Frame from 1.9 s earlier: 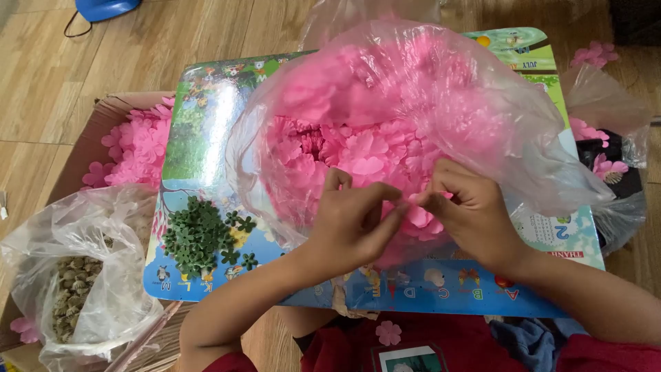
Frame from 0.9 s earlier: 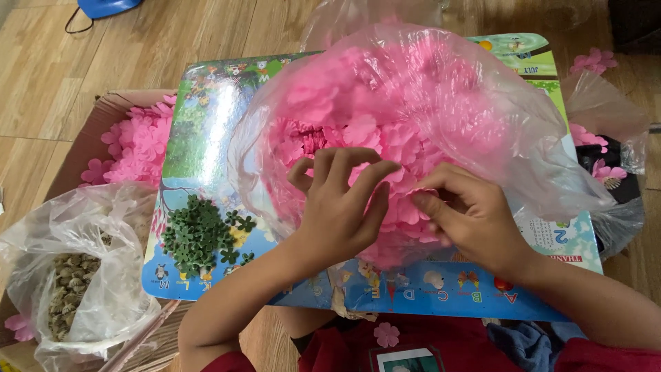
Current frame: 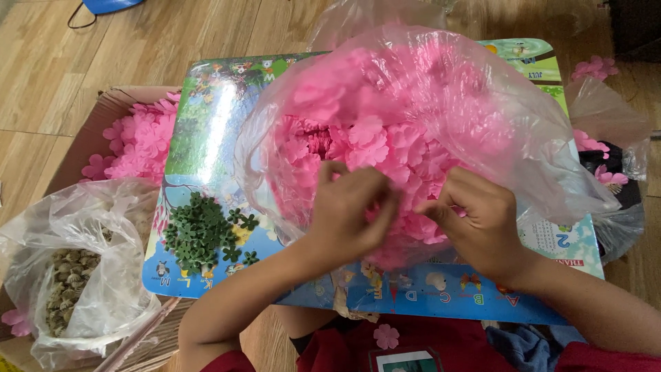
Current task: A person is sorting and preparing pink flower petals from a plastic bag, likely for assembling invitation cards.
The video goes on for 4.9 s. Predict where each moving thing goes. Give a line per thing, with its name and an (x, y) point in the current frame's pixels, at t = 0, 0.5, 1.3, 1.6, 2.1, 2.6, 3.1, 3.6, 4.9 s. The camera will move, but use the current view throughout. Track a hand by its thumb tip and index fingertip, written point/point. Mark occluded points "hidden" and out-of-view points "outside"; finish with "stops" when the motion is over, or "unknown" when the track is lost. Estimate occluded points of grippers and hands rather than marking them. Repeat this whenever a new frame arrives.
small stack of pink petals: (426, 207) (422, 197) (420, 208) (428, 212) (424, 213) (421, 205) (423, 205) (452, 206) hidden
left hand: (395, 194)/(394, 198) (389, 171)/(388, 155) (426, 227)/(415, 217) (425, 221)/(411, 221) (388, 191)/(377, 204) (415, 211)/(412, 210) (427, 220)/(413, 212) (372, 180)/(367, 192) (385, 176)/(385, 136)
right hand: (415, 196)/(449, 226) (414, 200)/(408, 200) (418, 200)/(458, 230) (432, 202)/(458, 229) (416, 195)/(414, 212) (419, 194)/(416, 212) (417, 195)/(438, 230) (456, 172)/(453, 223) (432, 193)/(415, 176)

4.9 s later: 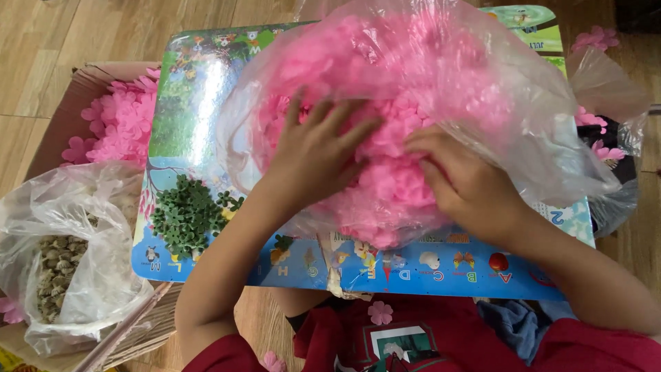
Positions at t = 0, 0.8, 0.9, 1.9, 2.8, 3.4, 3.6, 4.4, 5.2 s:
clear plastic bag of pink petals: (390, 116) (380, 118) (381, 118) (390, 114) (401, 113) (406, 108) stops
left hand: (378, 154)/(377, 112) (380, 174)/(379, 107) (379, 169)/(374, 106) (349, 103)/(330, 49) (412, 126)/(402, 105) (387, 134)/(405, 109) (400, 127)/(399, 109) (394, 112)/(392, 100) (407, 129)/(410, 128)
right hand: (426, 170)/(409, 153) (401, 174)/(397, 141) (402, 173)/(400, 138) (394, 114)/(386, 105) (409, 93)/(388, 61) (422, 127)/(406, 109) (409, 142)/(406, 116) (415, 143)/(420, 144) (411, 132)/(432, 100)

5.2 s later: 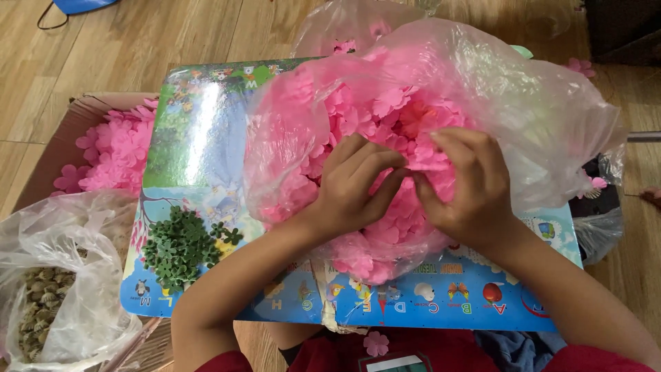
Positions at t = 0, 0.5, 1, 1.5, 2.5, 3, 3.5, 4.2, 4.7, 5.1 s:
small bunch of pink petals: (426, 161) (425, 175) (415, 163) (459, 155) (439, 180) (468, 149) (430, 165) (437, 183) (451, 150) (444, 158)
left hand: (406, 163)/(409, 162) (418, 173)/(418, 171) (371, 157)/(377, 168) (403, 162)/(387, 161) (429, 176)/(428, 172) (418, 162)/(394, 185) (421, 172)/(401, 187) (429, 181)/(430, 178) (414, 151)/(403, 156) (433, 182)/(431, 157)
right hand: (410, 164)/(430, 135) (412, 174)/(453, 195) (417, 167)/(422, 181) (449, 157)/(448, 174) (435, 161)/(463, 201) (474, 147)/(465, 150) (423, 167)/(424, 181) (451, 158)/(464, 207) (445, 155)/(440, 176) (442, 158)/(439, 193)

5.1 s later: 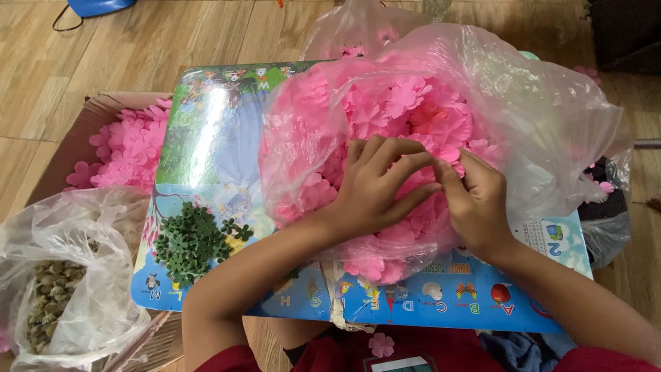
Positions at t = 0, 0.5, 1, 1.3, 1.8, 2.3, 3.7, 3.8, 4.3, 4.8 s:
small bunch of pink petals: (447, 158) (442, 159) (439, 163) (434, 165) (439, 172) (441, 180) (446, 181) (448, 186) (448, 188) (443, 194)
left hand: (437, 182)/(435, 157) (434, 181)/(434, 151) (424, 173)/(426, 151) (426, 181)/(425, 174) (438, 191)/(432, 156) (433, 181)/(439, 166) (439, 194)/(436, 185) (436, 188)/(432, 184) (435, 187)/(437, 183) (434, 193)/(433, 185)
right hand: (446, 159)/(443, 193) (438, 157)/(447, 202) (423, 170)/(437, 216) (429, 181)/(438, 151) (434, 173)/(440, 189) (453, 173)/(455, 205) (435, 175)/(468, 214) (453, 173)/(475, 214) (459, 180)/(476, 217) (453, 185)/(468, 217)

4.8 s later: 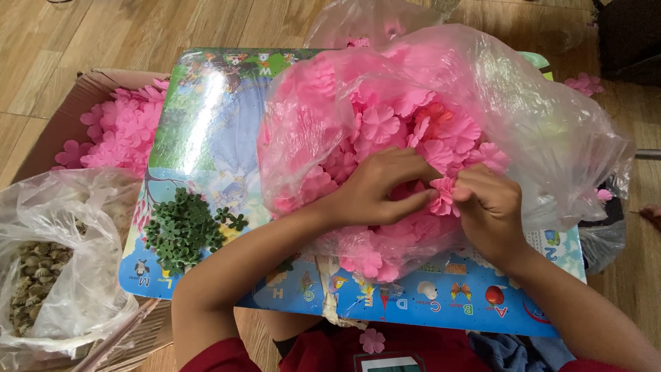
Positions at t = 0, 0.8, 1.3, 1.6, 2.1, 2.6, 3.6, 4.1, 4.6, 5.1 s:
small bunch of pink petals: (444, 195) (413, 159) (414, 158) (431, 167) hidden hidden hidden hidden hidden hidden
left hand: (435, 195)/(435, 186) (401, 167)/(409, 163) (403, 166)/(409, 162) (414, 164)/(416, 168) (416, 169)/(420, 170) (415, 170)/(418, 172) (428, 184)/(431, 172) (421, 184)/(432, 168) (419, 176)/(427, 164) (420, 171)/(424, 162)
right hand: (457, 187)/(468, 221) (508, 157)/(488, 178) (459, 172)/(462, 188) (450, 174)/(453, 135) (443, 185)/(422, 179) (420, 188)/(424, 179) (429, 195)/(438, 199) (419, 212)/(426, 208) (437, 190)/(436, 191) (450, 178)/(459, 167)

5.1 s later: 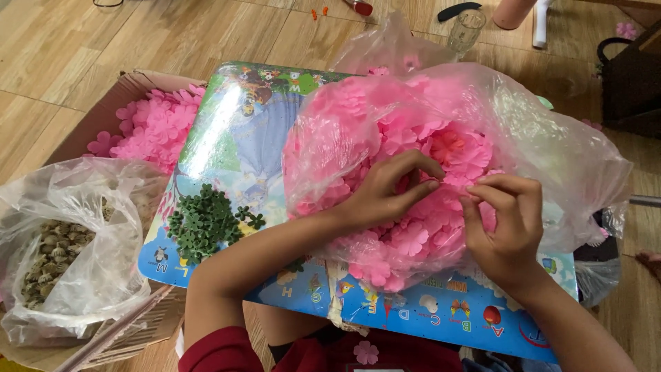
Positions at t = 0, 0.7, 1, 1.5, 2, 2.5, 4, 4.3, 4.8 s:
left hand: (435, 186)/(439, 178) (430, 186)/(434, 175) (430, 186)/(435, 176) (431, 188)/(435, 181) (432, 197)/(438, 188) (441, 205)/(439, 196) (444, 215)/(435, 203) (436, 209)/(429, 205) (441, 218)/(435, 213)
right hand: (462, 196)/(471, 186) (465, 192)/(469, 183) (463, 195)/(468, 186) (462, 206)/(460, 194) (460, 210)/(460, 171) (446, 213)/(454, 213) (460, 209)/(465, 197) (446, 219)/(452, 197) (450, 215)/(449, 223)

